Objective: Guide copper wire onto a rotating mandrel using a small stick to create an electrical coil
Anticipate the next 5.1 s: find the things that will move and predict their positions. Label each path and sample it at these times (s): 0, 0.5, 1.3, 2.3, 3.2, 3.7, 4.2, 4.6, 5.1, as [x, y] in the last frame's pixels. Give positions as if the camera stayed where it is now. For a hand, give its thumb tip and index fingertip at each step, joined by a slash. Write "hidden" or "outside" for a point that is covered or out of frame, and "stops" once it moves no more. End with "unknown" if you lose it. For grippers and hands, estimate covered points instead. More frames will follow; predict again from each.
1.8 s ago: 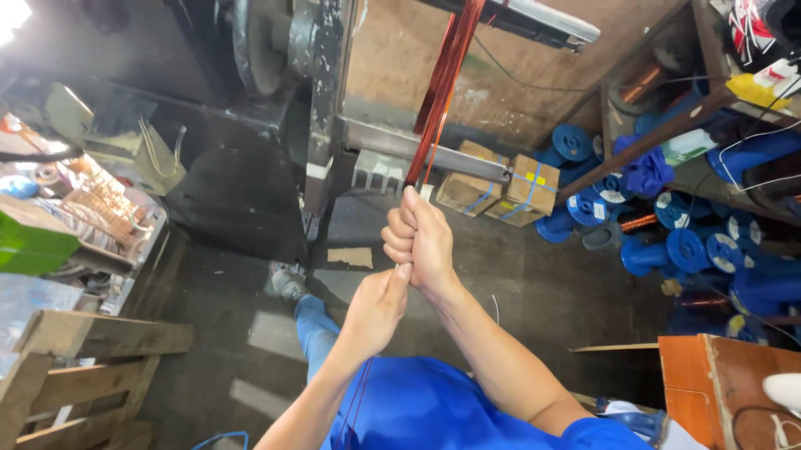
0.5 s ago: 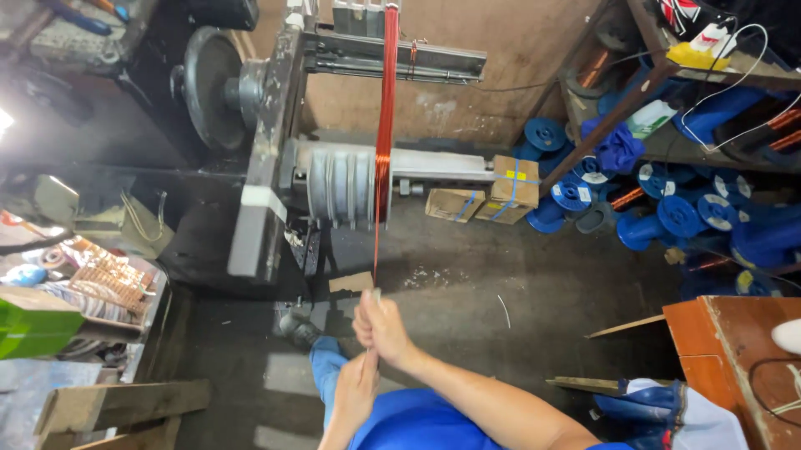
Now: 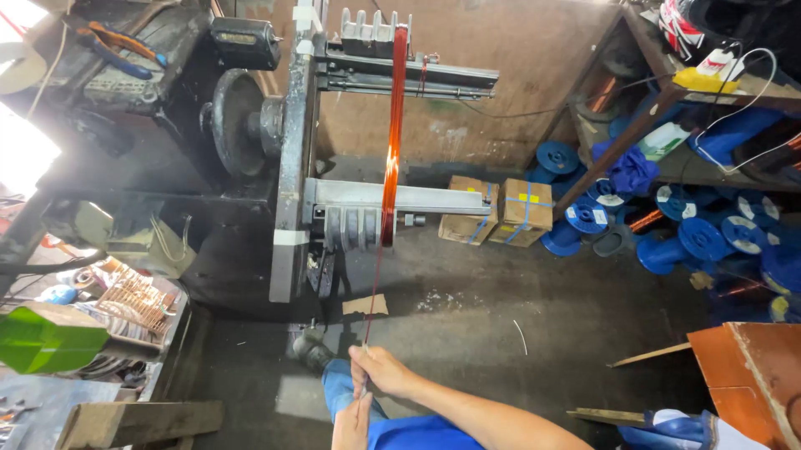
copper wire: [370, 312] [375, 253] [363, 269] [350, 147] [347, 216] [350, 238] [328, 221] [339, 235] [357, 269]
small white guide stick: [363, 379] [363, 370] hidden [366, 388] [315, 404] hidden hidden hidden hidden
grooved metal winding mandrel with arms: [365, 144] [365, 144] [364, 130] [382, 169] stops
left hand: [369, 394]/[371, 413] [351, 400]/[351, 386] [316, 263]/[296, 273] [346, 174]/[357, 171] [347, 237]/[356, 235] [350, 275]/[358, 274] [334, 292]/[341, 300] [343, 322]/[345, 323] [362, 356]/[369, 365]
right hand: [350, 347]/[361, 378] [375, 238]/[362, 236] [349, 306]/[338, 308] [345, 379]/[341, 377] [332, 369]/[321, 371] [358, 348]/[351, 345] [342, 239]/[331, 232] [349, 268]/[337, 263] [366, 299]/[356, 296]

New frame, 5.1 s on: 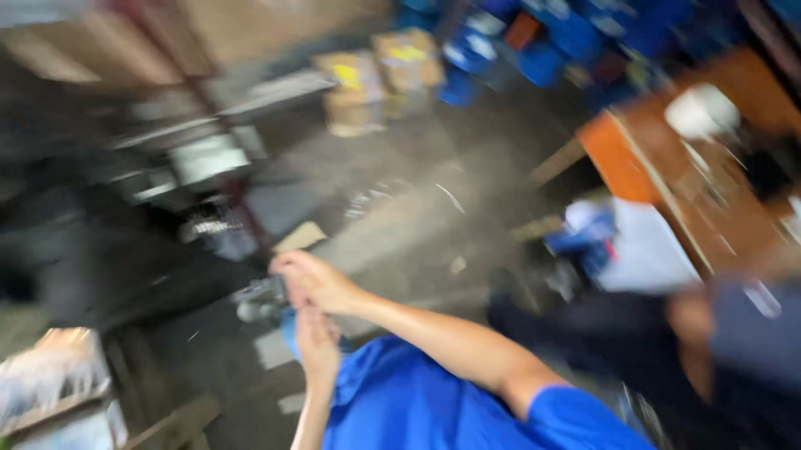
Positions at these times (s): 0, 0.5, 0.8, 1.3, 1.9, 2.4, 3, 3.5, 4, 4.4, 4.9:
copper wire: [260, 238] [279, 225] [282, 233] [270, 229] [270, 226] [217, 206] [221, 261] [227, 268] [247, 268] [271, 289] [291, 276]
small white guide stick: hidden hidden hidden hidden hidden [292, 446] [287, 435] [282, 423] [304, 438] [311, 400] [321, 378]
left hand: [314, 314]/[326, 317] [331, 314]/[340, 318] [325, 318]/[331, 329] [309, 313]/[320, 324] [300, 299]/[315, 306] [261, 310]/[273, 326] [248, 315]/[266, 316] [248, 305]/[265, 301] [274, 305]/[285, 298] [271, 379]/[254, 363] [341, 384]/[344, 377]
right hand: [285, 268]/[274, 269] [289, 274]/[288, 283] [289, 280]/[287, 292] [274, 266]/[271, 280] [270, 257]/[268, 269] [225, 257]/[221, 268] [279, 431]/[281, 433] [314, 449]/[306, 435] [277, 363]/[263, 372] [268, 382]/[272, 386] [305, 401]/[287, 421]

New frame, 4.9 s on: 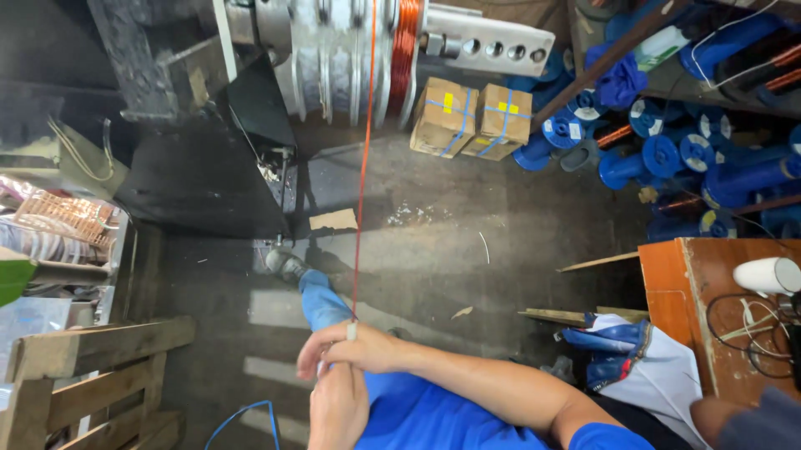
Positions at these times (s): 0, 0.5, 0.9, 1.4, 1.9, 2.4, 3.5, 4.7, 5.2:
copper wire: [358, 244] [360, 207] [420, 213] [359, 205] [369, 203] [361, 197] [370, 72] [355, 92] [345, 134]
small white guide stick: [350, 346] [353, 301] [348, 300] [358, 301] [362, 301] [356, 295] [364, 152] [348, 184] [338, 236]
left hand: [353, 363]/[355, 358] [352, 320]/[356, 323] [348, 321]/[352, 313] [362, 322]/[366, 327] [365, 326]/[369, 333] [357, 327]/[364, 332] [372, 194]/[371, 197] [349, 207]/[350, 186] [332, 253]/[340, 248]
right hand: [329, 360]/[305, 370] [345, 305]/[315, 310] [345, 304]/[316, 311] [353, 305]/[328, 314] [354, 303]/[333, 315] [343, 303]/[318, 317] [340, 173]/[318, 183] [372, 194]/[358, 171] [468, 387]/[472, 384]

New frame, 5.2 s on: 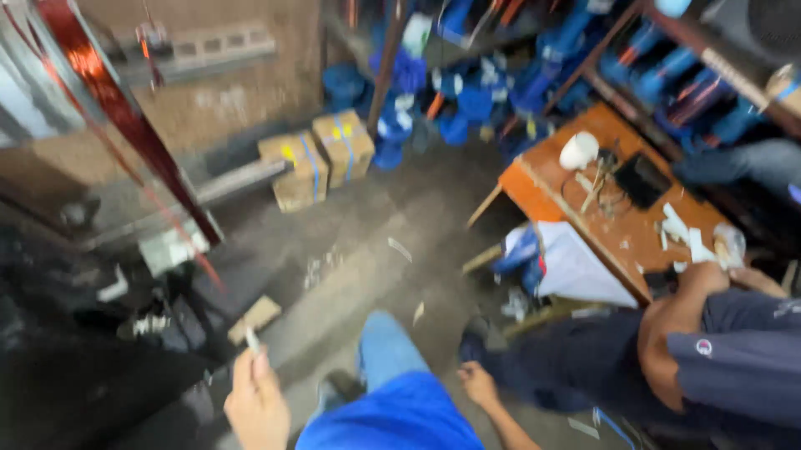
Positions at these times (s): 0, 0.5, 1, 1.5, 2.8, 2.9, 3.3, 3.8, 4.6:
copper wire: [200, 256] [204, 260] [209, 296] [231, 294] [237, 303] [224, 269] [222, 244] [231, 294] [204, 317]
small white guide stick: [254, 345] [254, 339] [253, 354] [273, 338] [280, 411] [268, 360] [269, 325] [276, 342] [244, 383]
left hand: [258, 364]/[263, 353] [259, 355]/[266, 347] [261, 366]/[266, 356] [279, 344]/[283, 335] outside/[304, 449] [309, 449]/[312, 437] [317, 432]/[325, 427] [279, 351]/[290, 348] [253, 399]/[261, 396]

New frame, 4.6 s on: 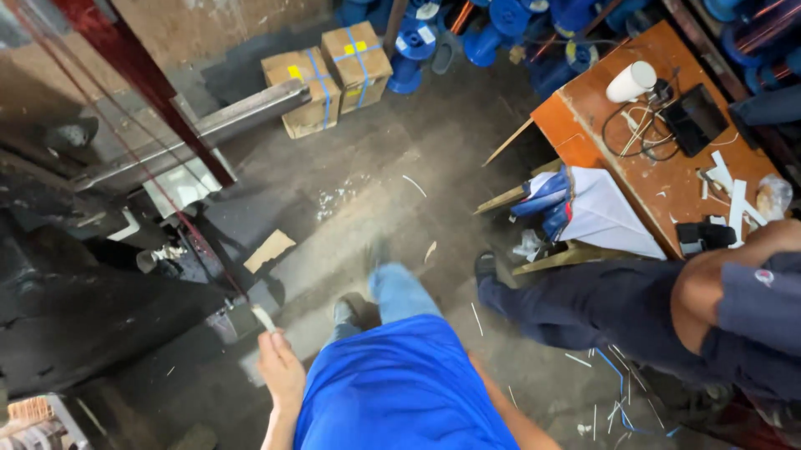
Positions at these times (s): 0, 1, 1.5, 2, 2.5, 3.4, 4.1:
copper wire: [219, 256] [230, 238] [230, 243] [226, 256] [235, 253] [250, 223] [296, 289]
small white guide stick: [265, 321] [274, 313] [280, 311] [271, 314] [281, 297] [276, 303] [234, 184]
left hand: [275, 337]/[283, 333] [280, 330]/[288, 324] [288, 324]/[296, 321] [281, 322]/[288, 317] [291, 316]/[298, 311] [301, 352]/[309, 342] [333, 368]/[340, 353]
right hand: [451, 354]/[450, 354] [426, 234]/[429, 216] [400, 272]/[402, 263] [400, 264]/[400, 266] [287, 313]/[282, 305] [252, 296]/[270, 320] [237, 195]/[219, 211]

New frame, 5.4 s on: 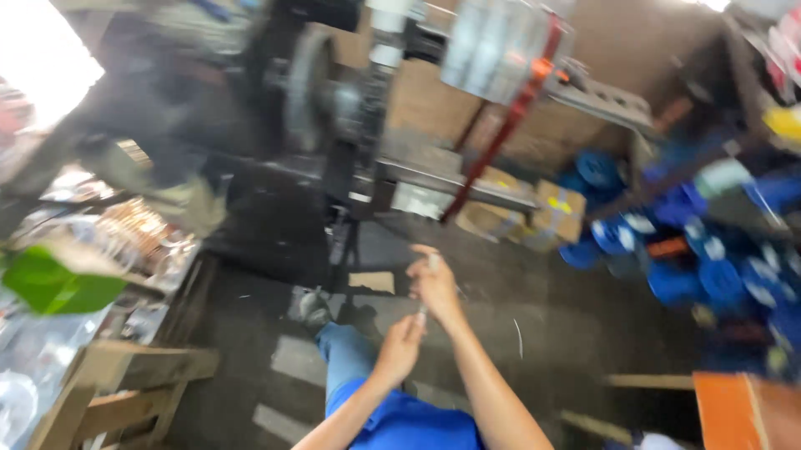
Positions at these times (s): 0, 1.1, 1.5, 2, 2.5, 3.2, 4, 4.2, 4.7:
copper wire: [444, 231] [433, 230] [440, 245] [449, 226] [454, 212] [452, 196] [433, 230] [433, 245] [436, 233]
small white guide stick: [427, 290] [417, 288] [421, 297] [432, 280] [434, 273] [436, 270] [420, 303] [421, 307] [423, 282]
left hand: [420, 316]/[423, 333] [403, 332]/[398, 356] [411, 338]/[399, 366] [421, 337]/[410, 353] [426, 321]/[409, 356] [430, 315]/[419, 348] [409, 347]/[405, 375] [412, 351]/[407, 378] [410, 322]/[406, 346]
right hand: [422, 271]/[412, 250] [410, 285]/[400, 296] [411, 292]/[401, 300] [419, 282]/[412, 289] [416, 274]/[417, 281] [420, 269]/[419, 275] [409, 305]/[404, 315] [410, 310]/[404, 319] [411, 281]/[406, 291]

